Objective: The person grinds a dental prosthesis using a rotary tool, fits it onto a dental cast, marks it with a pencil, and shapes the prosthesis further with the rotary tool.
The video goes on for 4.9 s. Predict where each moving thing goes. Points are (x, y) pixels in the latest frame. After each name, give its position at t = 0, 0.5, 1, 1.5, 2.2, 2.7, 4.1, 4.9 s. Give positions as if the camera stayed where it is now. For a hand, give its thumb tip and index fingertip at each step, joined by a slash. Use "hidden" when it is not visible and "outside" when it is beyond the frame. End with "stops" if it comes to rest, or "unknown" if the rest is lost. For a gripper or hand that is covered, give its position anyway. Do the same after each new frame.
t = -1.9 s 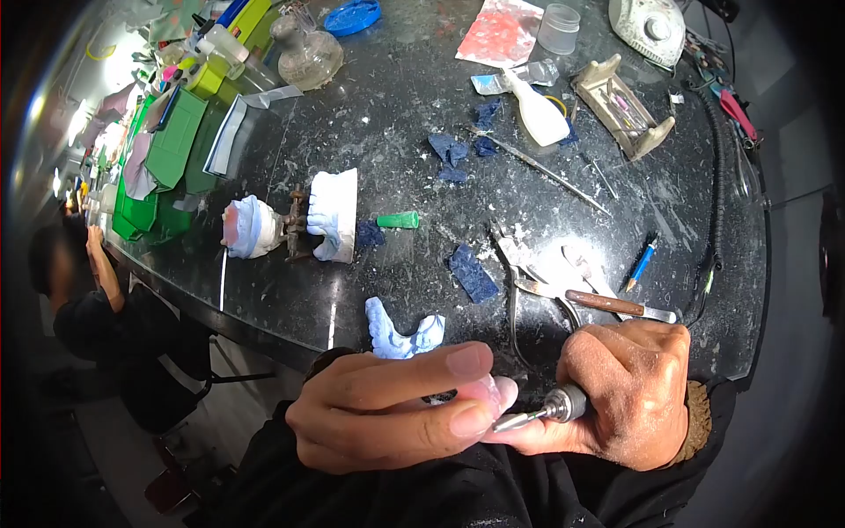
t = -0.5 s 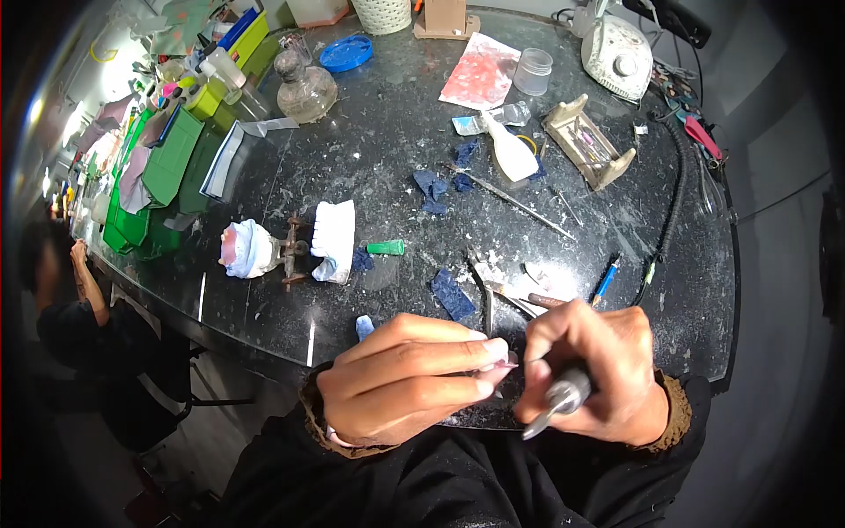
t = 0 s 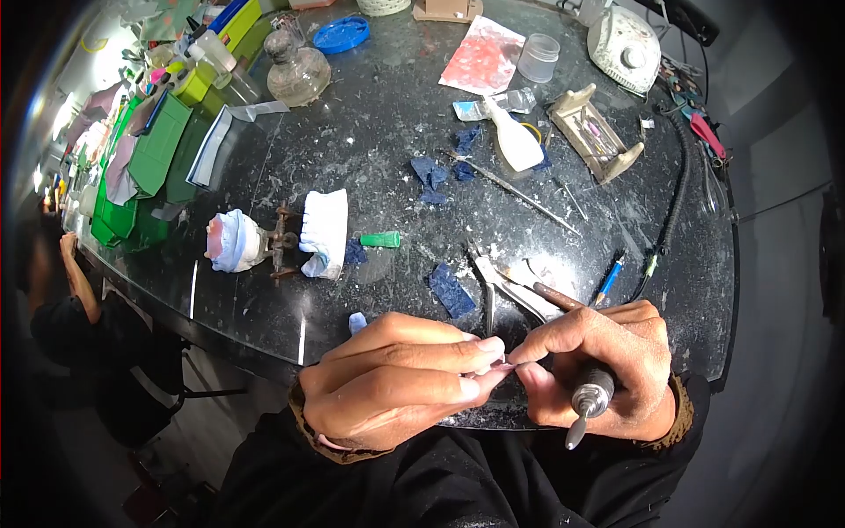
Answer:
rotary tool handpiece: (593, 392) (597, 399) (548, 380) (543, 390) (540, 391) (540, 388) (608, 400) (622, 388)
pink dental prosthesis: (500, 366) (482, 402) (482, 386) (485, 389) (484, 392) (484, 391) (504, 376) (507, 368)
left hand: (497, 382)/(480, 370) (483, 430)/(473, 376) (469, 410)/(477, 353) (475, 402)/(485, 361) (480, 400)/(486, 376) (483, 407)/(485, 379) (465, 381)/(453, 385) (489, 396)/(460, 387)
right hand: (530, 363)/(526, 352) (512, 436)/(542, 371) (490, 391)/(559, 360) (496, 390)/(557, 363) (539, 385)/(562, 358) (548, 379)/(567, 358) (516, 408)/(524, 370) (535, 382)/(537, 346)

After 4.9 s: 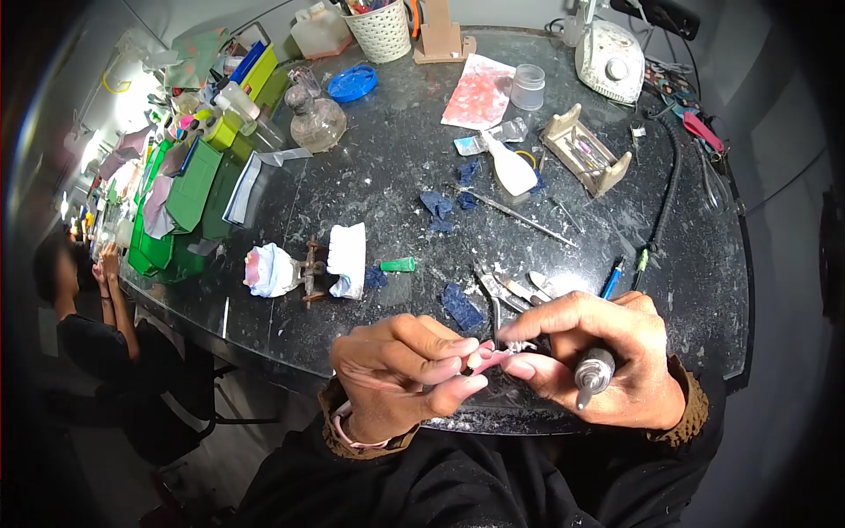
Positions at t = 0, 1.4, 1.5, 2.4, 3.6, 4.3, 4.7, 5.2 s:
rotary tool handpiece: (595, 370) (549, 363) (547, 366) (558, 368) (577, 377) (591, 382) (600, 373) (553, 353)
pink dental prosthesis: (491, 355) (480, 363) (480, 363) (487, 370) (489, 346) (484, 359) (497, 347) (485, 373)
left hand: (480, 383)/(453, 373) (486, 383)/(474, 353) (483, 382)/(472, 356) (486, 387)/(449, 374) (494, 371)/(488, 349) (487, 388)/(478, 347) (489, 373)/(482, 357) (483, 383)/(473, 371)
right hand: (516, 367)/(512, 334) (492, 420)/(555, 361) (491, 420)/(558, 362) (495, 423)/(567, 361) (510, 372)/(517, 351) (519, 376)/(505, 347) (530, 350)/(523, 338) (485, 394)/(568, 351)

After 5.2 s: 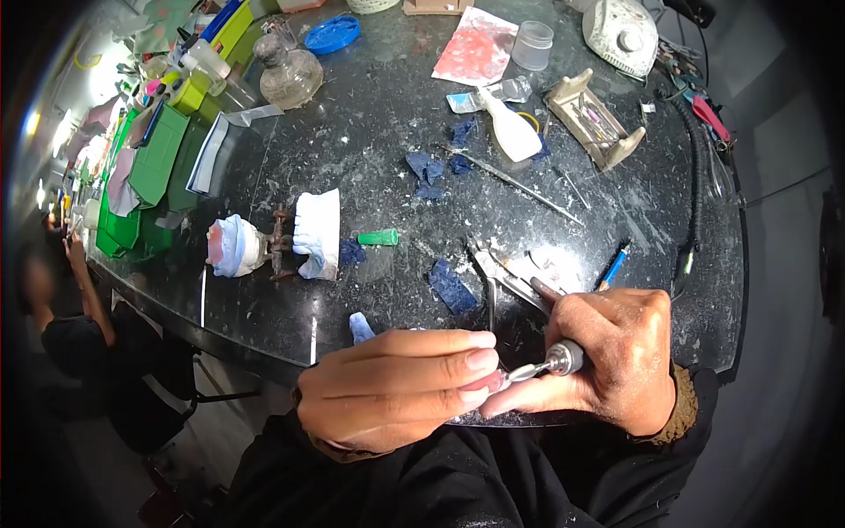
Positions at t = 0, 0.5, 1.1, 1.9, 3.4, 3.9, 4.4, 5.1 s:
rotary tool handpiece: (566, 356) (553, 375) (547, 383) (541, 384) (538, 372) (577, 405) (572, 403) (569, 385)
pink dental prosthesis: (490, 383) (490, 386) (475, 402) (477, 397) (483, 369) (485, 358) (477, 356) (473, 370)
left hand: (486, 393)/(477, 383) (483, 366)/(452, 393) (474, 386)/(466, 405) (472, 386)/(466, 405) (479, 399)/(463, 377) (472, 388)/(450, 347) (482, 378)/(474, 336) (467, 381)/(464, 368)
right hand: (487, 403)/(582, 353) (493, 411)/(577, 363) (473, 431)/(552, 380) (472, 427)/(546, 382) (475, 418)/(557, 364) (485, 413)/(517, 334) (521, 401)/(500, 341) (495, 386)/(532, 342)

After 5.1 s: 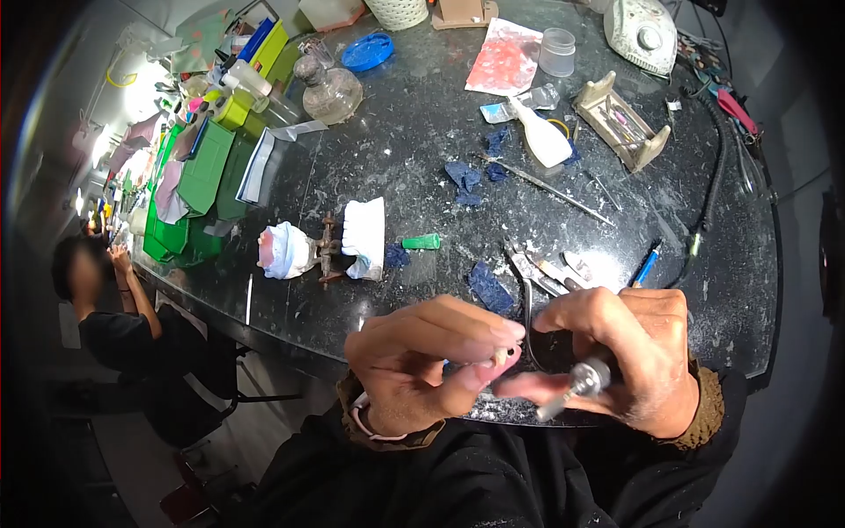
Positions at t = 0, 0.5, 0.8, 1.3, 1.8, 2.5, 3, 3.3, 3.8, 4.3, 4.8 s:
rotary tool handpiece: (590, 375) (556, 368) (556, 367) (558, 366) (558, 371) (563, 366) (586, 405) (593, 422) (585, 448) (580, 448) (599, 445)
pink dental prosthesis: (500, 358) (520, 352) (523, 350) (525, 350) (526, 349) (518, 355) (506, 355) (517, 360) (513, 385) (523, 370) (515, 394)
left hand: (495, 369)/(491, 355) (504, 369)/(493, 353) (511, 378)/(490, 358) (508, 378)/(502, 352) (506, 366)/(503, 351) (515, 361)/(501, 346) (497, 353)/(500, 345) (518, 382)/(503, 350) (521, 405)/(498, 380) (497, 399)/(484, 376) (490, 369)/(505, 359)
right hand: (521, 375)/(555, 333) (512, 371)/(576, 353) (514, 371)/(574, 354) (518, 371)/(575, 352) (520, 372)/(578, 355) (525, 365)/(587, 349) (530, 369)/(527, 321) (545, 371)/(542, 335) (568, 398)/(545, 367) (575, 392)/(557, 363) (554, 381)/(538, 371)

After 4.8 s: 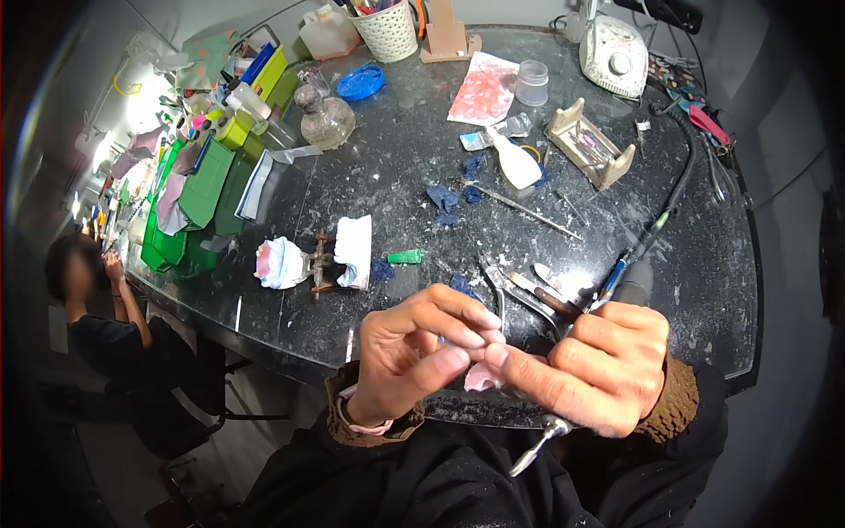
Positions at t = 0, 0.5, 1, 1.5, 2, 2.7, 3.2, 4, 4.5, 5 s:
rotary tool handpiece: (562, 421) (566, 400) (563, 400) (562, 371) (567, 323) (553, 322) (523, 401) (533, 435) (537, 459) (534, 461)
pink dental prosthesis: (482, 375) (490, 361) (489, 360) (494, 332) (504, 280) (503, 279) (487, 370) (485, 401) (470, 424) (476, 392)
blue horseshoe-shaped dental cast: (385, 325) (385, 325) (385, 325) (385, 325) (385, 325) (418, 355) (448, 352) (458, 390) (441, 415) (453, 392)
left hand: (460, 354)/(472, 345) (485, 380)/(486, 344) (482, 385)/(484, 343) (485, 348)/(475, 320) (379, 412)/(349, 322) (420, 390)/(402, 300) (478, 368)/(415, 326) (487, 421)/(464, 354) (455, 449)/(438, 371) (490, 418)/(468, 353)
right hand: (518, 367)/(497, 348) (497, 383)/(497, 343) (498, 387)/(501, 349) (523, 357)/(488, 310) (528, 285)/(515, 268) (514, 281)/(509, 263) (486, 376)/(491, 350) (480, 424)/(475, 364) (474, 442)/(456, 395) (499, 413)/(484, 374)

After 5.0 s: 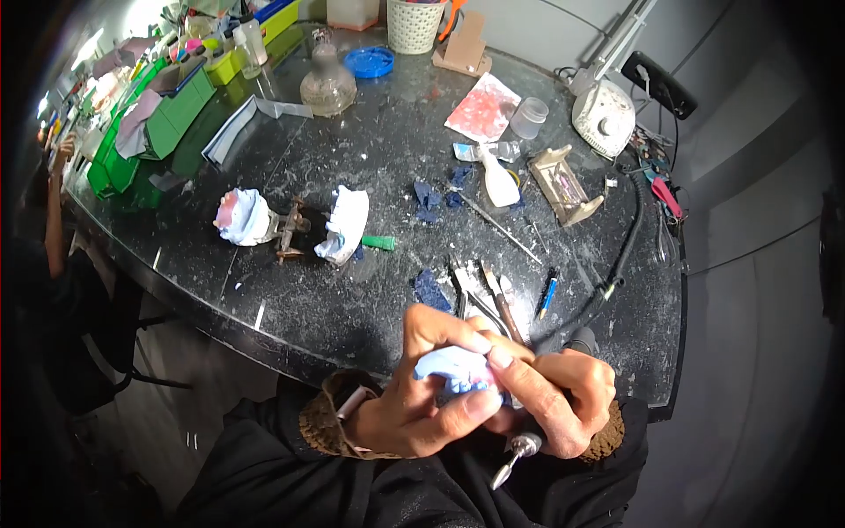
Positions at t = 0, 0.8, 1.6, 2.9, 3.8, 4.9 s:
rotary tool handpiece: (531, 437) (543, 430) (549, 403) (538, 358) (548, 351) (559, 341)
pink dental prosthesis: (478, 375) (500, 379) hidden (470, 325) (459, 323) (464, 320)
blue horseshoe-shaped dental cast: (458, 374) (474, 377) (483, 395) (460, 344) (457, 342) (459, 335)
left hand: (490, 400)/(477, 338) (488, 405)/(517, 363) (488, 401)/(497, 386) (443, 306)/(489, 369) (430, 301)/(500, 362) (437, 289)/(510, 362)
right hand: (487, 399)/(497, 356) (500, 389)/(507, 355) (500, 419)/(478, 368) (482, 365)/(470, 303) (487, 350)/(484, 292) (502, 338)/(484, 300)

